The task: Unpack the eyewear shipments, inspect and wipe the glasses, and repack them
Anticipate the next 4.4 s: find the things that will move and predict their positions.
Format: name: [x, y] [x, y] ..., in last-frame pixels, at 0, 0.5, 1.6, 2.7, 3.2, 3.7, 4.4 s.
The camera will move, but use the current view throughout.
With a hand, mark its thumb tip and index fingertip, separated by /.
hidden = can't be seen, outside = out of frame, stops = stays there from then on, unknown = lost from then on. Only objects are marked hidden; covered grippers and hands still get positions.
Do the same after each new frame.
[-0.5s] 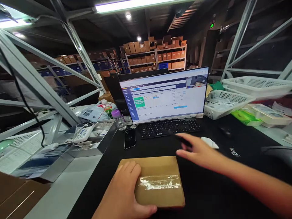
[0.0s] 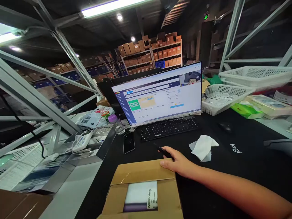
brown cardboard shipping box: [142, 192] [144, 199] [128, 183] [134, 182] [128, 178] [131, 177] [122, 194]
black utility knife: [162, 151] [164, 149] [195, 133] [159, 205] [199, 148] hidden hidden
purple plastic pouch: [141, 196] [141, 196] [125, 176] [128, 170] [127, 170] [128, 170] [123, 175]
right hand: [161, 162]/[158, 153] [166, 156]/[162, 150] [203, 134]/[193, 129] [186, 203]/[162, 197] [208, 148]/[206, 153] [202, 124]/[203, 121] [130, 206]/[131, 196]

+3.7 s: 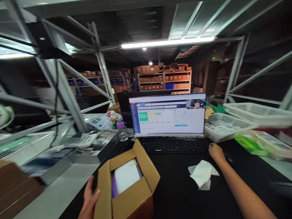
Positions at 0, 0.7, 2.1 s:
brown cardboard shipping box: [127, 186] [118, 196] [139, 195]
purple plastic pouch: [125, 178] [122, 179] [139, 180]
left hand: [94, 185]/[92, 178] [112, 183]/[113, 170] [110, 153]/[121, 155]
right hand: [203, 147]/[204, 145] [128, 205]/[129, 197] [153, 185]/[153, 165]

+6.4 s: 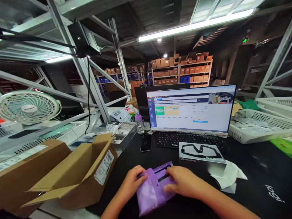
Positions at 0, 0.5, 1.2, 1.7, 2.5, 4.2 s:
purple plastic pouch: [155, 187] [163, 168] [168, 174] [156, 180] [134, 175] [139, 152]
printed eyewear box sleeve: [201, 157] [201, 157] [201, 157] [201, 157] [195, 154] [164, 152]
white and grey wiping cloths: [227, 176] [227, 176] [227, 176] [227, 176] [227, 176] [211, 139]
left hand: [148, 175]/[145, 178] [150, 148]/[149, 144] [162, 185]/[153, 159] [150, 200]/[148, 184] [148, 181]/[144, 164] [150, 152]/[151, 147]
right hand: [166, 193]/[166, 180] [172, 161]/[165, 160] [181, 155]/[176, 150] [168, 160]/[168, 150] [204, 168]/[190, 139] [208, 137]/[207, 133]

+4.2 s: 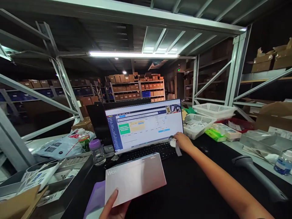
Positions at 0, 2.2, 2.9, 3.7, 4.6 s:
printed eyewear box sleeve: [136, 178] [160, 182] [144, 188] [132, 187] [126, 172]
silver inner box: hidden [185, 166] [180, 170] [178, 173] [176, 173]
left hand: [117, 188]/[117, 181] [144, 209]/[135, 183] [132, 204]/[119, 181] [110, 196]/[102, 176] [135, 178]/[118, 168]
right hand: [172, 144]/[171, 141] [185, 160]/[191, 168] [187, 158]/[189, 163] [189, 164]/[193, 170] [190, 180]/[182, 154]

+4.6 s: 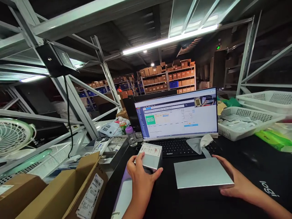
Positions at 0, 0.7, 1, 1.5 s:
silver inner box: [202, 173] outside hidden hidden
left hand: [157, 165]/[143, 153] [151, 163]/[140, 156] [152, 159]/[140, 153] [159, 162]/[145, 146]
right hand: [220, 188]/[212, 155] outside unknown

